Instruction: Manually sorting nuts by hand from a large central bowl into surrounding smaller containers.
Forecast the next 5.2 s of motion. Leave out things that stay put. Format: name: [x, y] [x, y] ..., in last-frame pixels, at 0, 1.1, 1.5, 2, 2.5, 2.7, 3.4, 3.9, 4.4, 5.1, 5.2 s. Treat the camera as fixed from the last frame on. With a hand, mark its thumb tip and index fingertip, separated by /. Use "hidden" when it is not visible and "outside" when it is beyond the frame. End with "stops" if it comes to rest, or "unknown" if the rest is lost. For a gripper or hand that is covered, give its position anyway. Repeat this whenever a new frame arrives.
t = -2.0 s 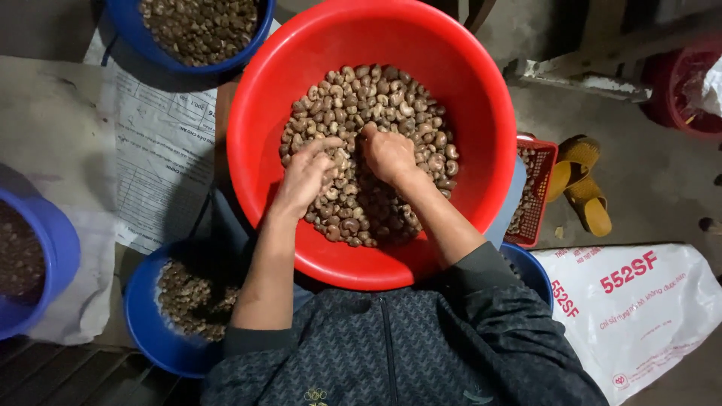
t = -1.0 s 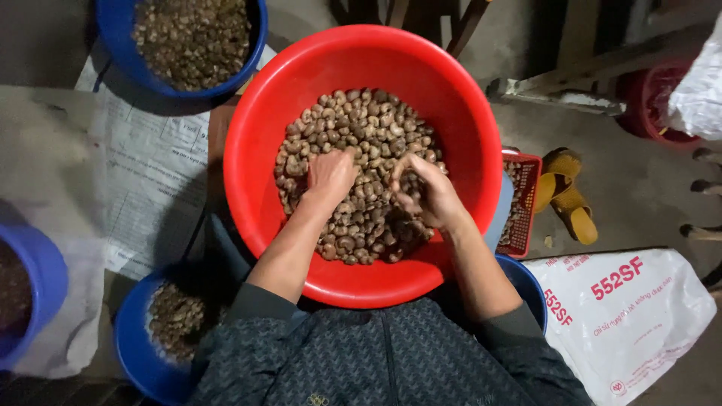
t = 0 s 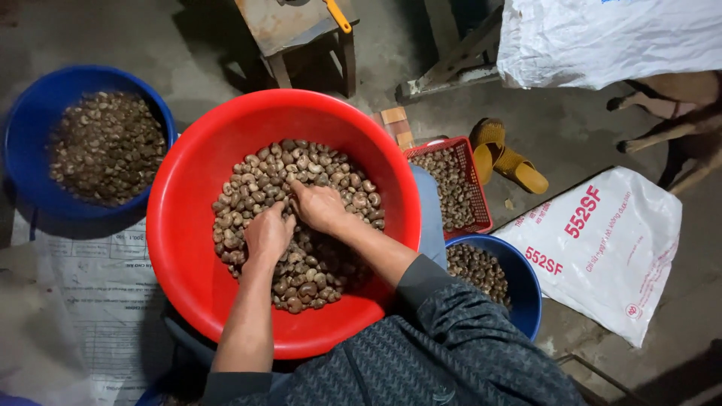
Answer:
handful of cashew nuts: hidden hidden hidden hidden hidden hidden [259, 216] [259, 214] [292, 219] [307, 220] [343, 214]
left hand: [289, 219]/[281, 206] [240, 221]/[228, 213] [251, 219]/[251, 215] [290, 218]/[282, 209] [282, 216]/[281, 204] [285, 212]/[285, 208] [250, 191]/[258, 194] [248, 186]/[258, 189] [279, 194]/[280, 186] [256, 226]/[255, 214] [253, 229]/[252, 222]
right hand: [293, 203]/[298, 195] [297, 218]/[299, 221] [319, 236]/[323, 228] [317, 234]/[320, 225] [313, 210]/[313, 205] [309, 218]/[314, 211] [301, 186]/[302, 184] [296, 200]/[305, 188] [292, 191]/[289, 203] [305, 185]/[294, 202] [345, 178]/[333, 195]

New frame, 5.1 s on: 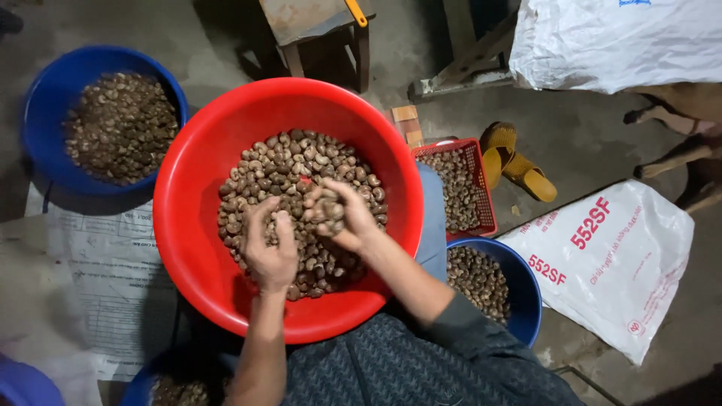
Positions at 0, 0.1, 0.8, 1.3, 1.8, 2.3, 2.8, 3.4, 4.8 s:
handful of cashew nuts: [327, 211] [363, 207] [478, 288] hidden hidden hidden hidden hidden hidden
left hand: [279, 213]/[279, 201] [275, 216]/[274, 209] [263, 221]/[268, 217] [273, 227]/[270, 223] [272, 223]/[271, 219] [312, 203]/[316, 189] [305, 219]/[300, 192] [304, 219]/[299, 207] [266, 207]/[273, 201]
right hand: [328, 176]/[316, 192] [368, 172]/[355, 188] [489, 267]/[477, 271] [471, 215]/[483, 211] [325, 226]/[318, 195] [328, 282]/[322, 241] [311, 199]/[300, 192] [325, 189]/[324, 189] [330, 188]/[330, 190]

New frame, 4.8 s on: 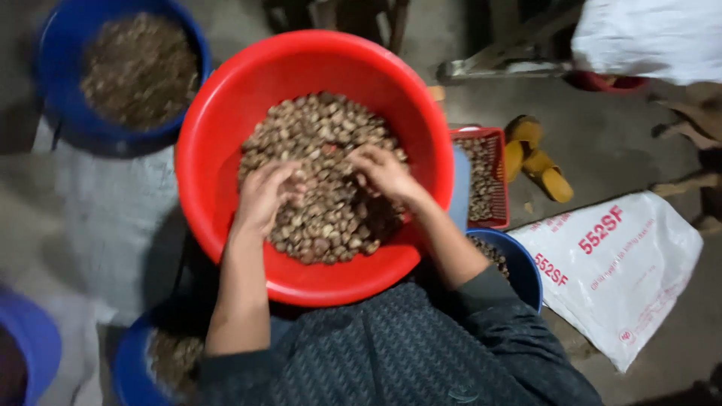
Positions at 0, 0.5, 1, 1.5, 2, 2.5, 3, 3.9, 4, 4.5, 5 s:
left hand: [289, 169]/[295, 164] [280, 185]/[281, 180] [285, 178]/[287, 170] [287, 172]/[294, 169] [304, 166]/[298, 159] [283, 159]/[280, 149] [306, 176]/[305, 186] [301, 196]/[298, 190] [302, 195]/[298, 187] [296, 193]/[291, 189] [295, 168]/[290, 172]
right hand: [355, 158]/[354, 160] [360, 171]/[360, 164] [324, 177]/[323, 166] [355, 152]/[344, 142] [327, 176]/[332, 172] [314, 189]/[323, 182] [326, 153]/[325, 168] [321, 194]/[320, 192] [319, 197]/[320, 194] [322, 198]/[323, 201] [320, 200]/[324, 200]

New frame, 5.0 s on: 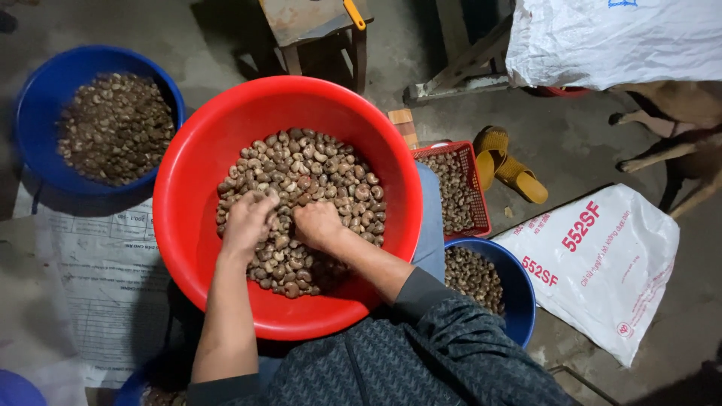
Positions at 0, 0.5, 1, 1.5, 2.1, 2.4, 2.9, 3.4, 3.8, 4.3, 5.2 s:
left hand: [275, 196]/[271, 200] [255, 190]/[267, 195] [255, 195]/[261, 187] [289, 209]/[284, 205] [264, 190]/[265, 194] [223, 181]/[240, 187] [263, 199]/[265, 198] [262, 198]/[255, 191] [260, 185]/[254, 178] [220, 176]/[240, 184] [257, 196]/[259, 193]
right hand: [305, 224]/[309, 223] [306, 225]/[308, 224] [340, 217]/[340, 212] [332, 201]/[336, 196] [303, 192]/[305, 180] [293, 188]/[295, 181] [286, 193]/[291, 184] [299, 167]/[281, 165] [281, 175]/[281, 169] [281, 194]/[286, 185] [290, 201]/[295, 197]

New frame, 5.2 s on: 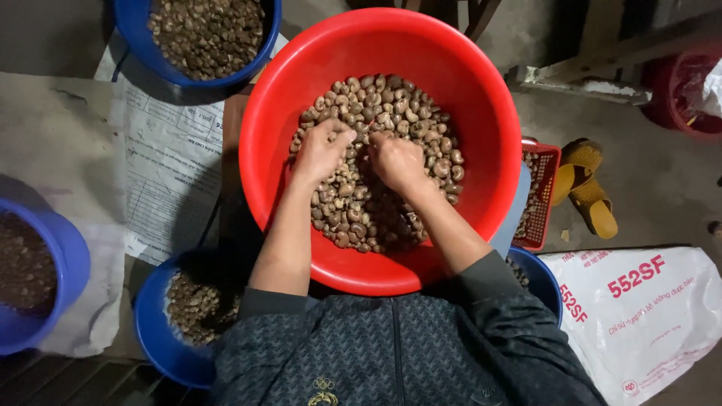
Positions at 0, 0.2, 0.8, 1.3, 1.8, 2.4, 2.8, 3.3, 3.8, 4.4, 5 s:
handful of cashew nuts: hidden hidden [380, 166] [386, 168] [538, 207] [518, 287] hidden hidden hidden hidden hidden
left hand: [349, 135]/[350, 132] [348, 117]/[351, 116] [342, 102]/[348, 105] [405, 163]/[406, 147] [363, 146]/[363, 134] [362, 151]/[367, 145] [389, 175]/[395, 171] [385, 208]/[391, 185] [344, 166]/[349, 159] [409, 178]/[417, 178] [383, 164]/[391, 156]
right hand: [371, 151]/[376, 148] [373, 153]/[375, 148] [380, 140]/[373, 153] [393, 138]/[380, 146] [575, 181]/[546, 172] [541, 280]/[529, 276] [549, 233]/[554, 230] [437, 195]/[441, 168] [433, 210]/[431, 187] [435, 217]/[432, 192] [436, 201]/[436, 181]

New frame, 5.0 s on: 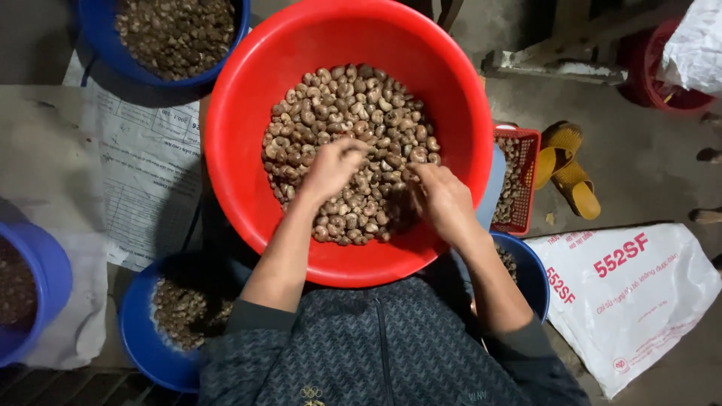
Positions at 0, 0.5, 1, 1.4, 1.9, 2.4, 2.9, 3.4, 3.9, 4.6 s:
left hand: [357, 158]/[365, 150] [331, 136]/[344, 127] [401, 145]/[403, 136] [396, 145]/[390, 142] [320, 133]/[329, 128] [350, 167]/[351, 162] [343, 159]/[338, 157] [360, 151]/[361, 144] [363, 148]/[354, 141] [345, 134]/[343, 136]

